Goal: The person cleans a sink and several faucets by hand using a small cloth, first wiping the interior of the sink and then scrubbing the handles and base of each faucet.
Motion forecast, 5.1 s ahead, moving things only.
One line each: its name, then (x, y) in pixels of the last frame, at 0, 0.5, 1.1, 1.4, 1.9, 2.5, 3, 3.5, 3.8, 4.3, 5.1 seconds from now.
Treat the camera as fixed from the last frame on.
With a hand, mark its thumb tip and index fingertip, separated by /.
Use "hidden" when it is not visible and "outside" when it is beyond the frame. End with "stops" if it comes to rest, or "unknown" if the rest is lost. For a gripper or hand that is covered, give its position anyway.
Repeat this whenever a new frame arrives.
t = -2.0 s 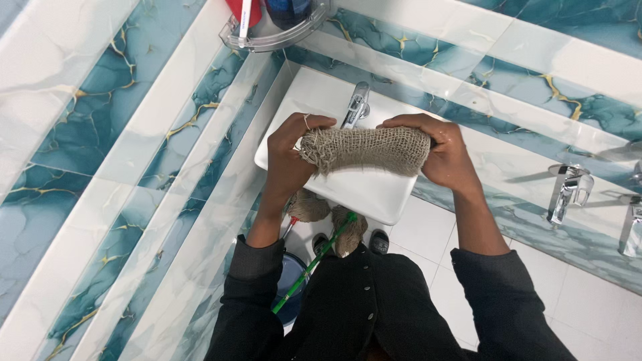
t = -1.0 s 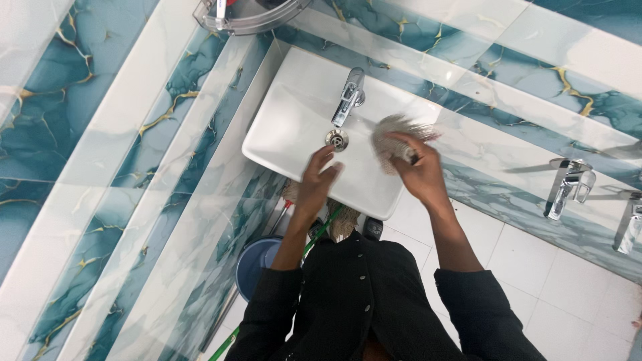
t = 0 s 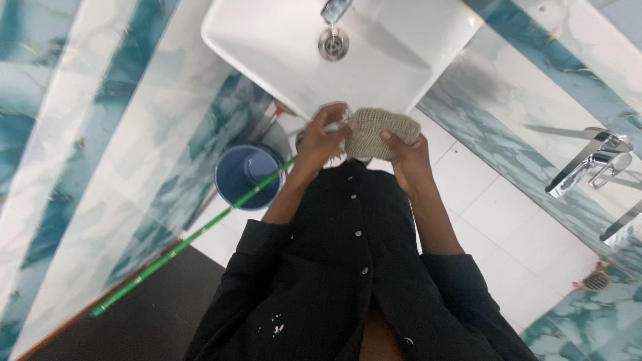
beige burlap cloth: (379, 133) (352, 114) (350, 114) (347, 115) (393, 43) (387, 44) outside outside outside outside outside
left hand: (353, 127)/(343, 109) (342, 114)/(335, 94) (340, 110)/(340, 96) (339, 106)/(342, 100) (384, 33)/(390, 7) (386, 24)/(383, 21) outside outside outside outside (416, 34)/outside
right hand: (385, 135)/(388, 122) (361, 116)/(362, 105) (356, 115)/(372, 97) (356, 117)/(372, 100) (411, 59)/(418, 39) (405, 57)/(407, 33) outside outside outside outside (431, 8)/outside

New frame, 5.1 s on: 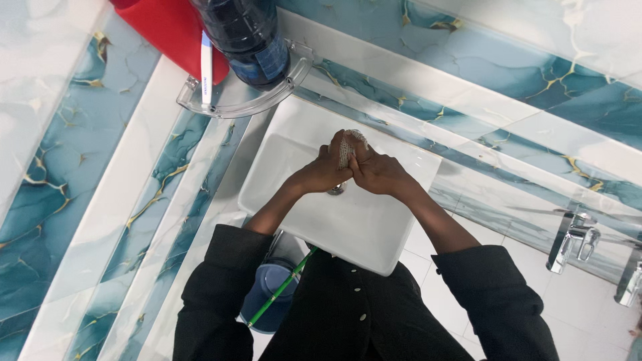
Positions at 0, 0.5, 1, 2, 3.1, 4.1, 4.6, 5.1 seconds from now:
beige burlap cloth: (348, 147) (347, 145) (337, 180) (333, 202) (345, 201) (333, 199) (332, 217) (354, 210)
left hand: (350, 172)/(335, 132) (347, 159)/(343, 126) (333, 198)/(333, 167) (323, 212)/(323, 191) (351, 198)/(335, 167) (333, 202)/(324, 182) (335, 224)/(321, 206) (352, 217)/(344, 199)
right hand: (352, 158)/(352, 133) (352, 149)/(353, 130) (343, 186)/(347, 168) (340, 203)/(339, 187) (354, 197)/(357, 183) (343, 205)/(337, 187) (338, 235)/(337, 207) (351, 227)/(363, 194)

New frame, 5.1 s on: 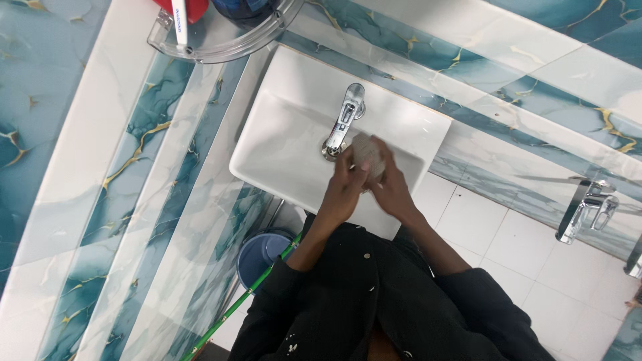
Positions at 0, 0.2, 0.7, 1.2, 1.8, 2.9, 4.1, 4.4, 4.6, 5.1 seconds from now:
beige burlap cloth: (366, 156) (377, 147) (361, 137) (369, 130) (362, 134) (366, 121) (370, 117) (368, 119) (367, 126) (370, 115)
left hand: (365, 163)/(355, 144) (353, 156)/(353, 146) (343, 138)/(337, 114) (344, 135)/(340, 114) (344, 133)/(342, 111) (341, 133)/(338, 111) (342, 134)/(338, 113) stops
right hand: (363, 176)/(375, 139) (381, 147)/(389, 124) (362, 136)/(368, 120) (369, 137)/(377, 120) (360, 133)/(361, 122) (364, 127)/(370, 103) (372, 124)/(371, 108) (368, 129)/(369, 114) (367, 125)/(364, 121) (370, 126)/(374, 106)

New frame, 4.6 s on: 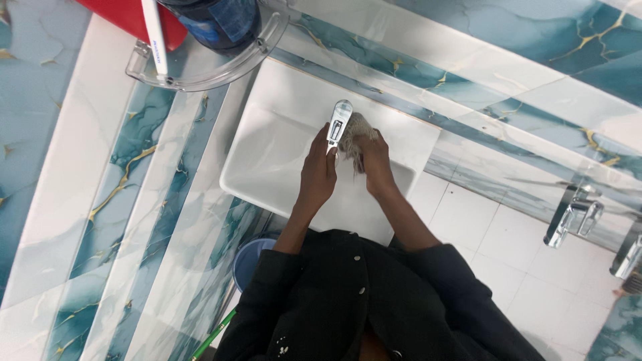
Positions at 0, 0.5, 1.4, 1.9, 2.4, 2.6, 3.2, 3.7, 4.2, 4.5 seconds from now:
beige burlap cloth: (356, 137) (358, 127) (331, 140) (335, 178) (331, 162) (327, 158) (339, 156) (333, 158) (326, 166) (330, 173)
left hand: (332, 148)/(328, 125) (335, 148)/(331, 124) (325, 161)/(324, 136) (313, 174)/(317, 158) (328, 180)/(313, 158) (321, 167)/(309, 147) (336, 146)/(320, 122) (331, 160)/(316, 135) (320, 178)/(308, 155) (323, 181)/(315, 162)
right hand: (357, 137)/(354, 131) (359, 138)/(362, 118) (329, 160)/(327, 124) (330, 194)/(335, 162) (329, 199)/(330, 164) (333, 192)/(339, 161) (344, 162)/(348, 133) (340, 171)/(344, 141) (328, 187)/(335, 166) (330, 182)/(345, 163)

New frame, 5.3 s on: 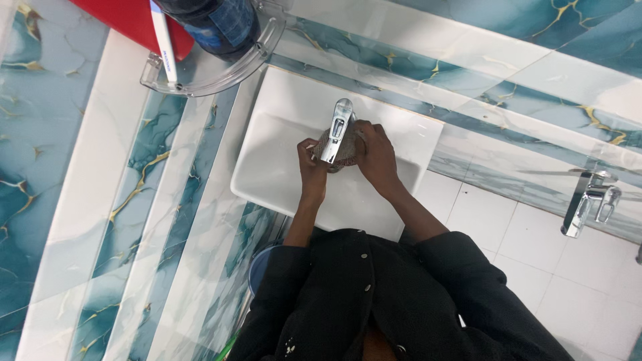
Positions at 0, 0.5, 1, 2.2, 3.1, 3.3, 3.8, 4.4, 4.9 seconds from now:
beige burlap cloth: (341, 148) (351, 136) (350, 133) (335, 131) (359, 174) (375, 174) (358, 117) (357, 127) (357, 127)
left hand: (331, 154)/(318, 143) (332, 153)/(329, 129) (333, 150)/(327, 127) (332, 112)/(341, 97) (381, 212)/(378, 203) (347, 178)/(336, 163) (339, 149)/(328, 129) stops
right hand: (358, 140)/(356, 124) (358, 126)/(366, 113) (358, 123)/(355, 116) (349, 145)/(353, 135) (378, 168)/(358, 156) (398, 168)/(374, 151) (362, 114)/(353, 96) (361, 112)/(357, 98) (361, 124)/(359, 105)

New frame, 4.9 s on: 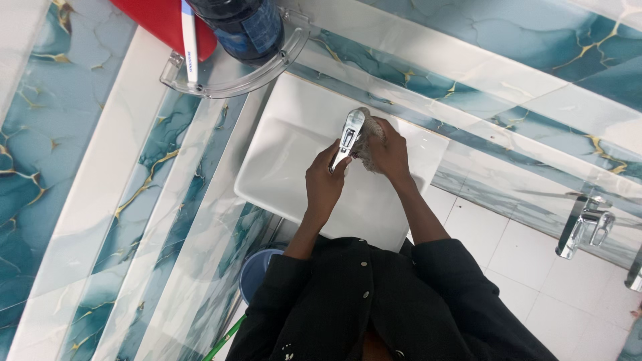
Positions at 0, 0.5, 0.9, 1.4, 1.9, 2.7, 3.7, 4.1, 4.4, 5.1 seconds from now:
beige burlap cloth: (368, 138) (372, 138) (368, 138) (371, 146) (387, 118) (332, 124) (354, 104) (363, 124) (369, 136) hidden
left hand: (350, 158)/(338, 139) (351, 160)/(340, 141) (353, 158)/(338, 140) (351, 159)/(338, 138) (352, 159)/(340, 139) (334, 153)/(323, 134) (350, 113)/(344, 88) (325, 105)/(346, 95) (312, 124)/(332, 135) (315, 158)/(332, 156)
right hand: (373, 136)/(372, 118) (373, 131)/(371, 116) (356, 158)/(373, 119) (375, 138)/(372, 124) (400, 117)/(397, 95) (326, 112)/(328, 115) (354, 110)/(361, 89) (335, 107)/(346, 103) (319, 131)/(331, 128) (316, 176)/(317, 168)

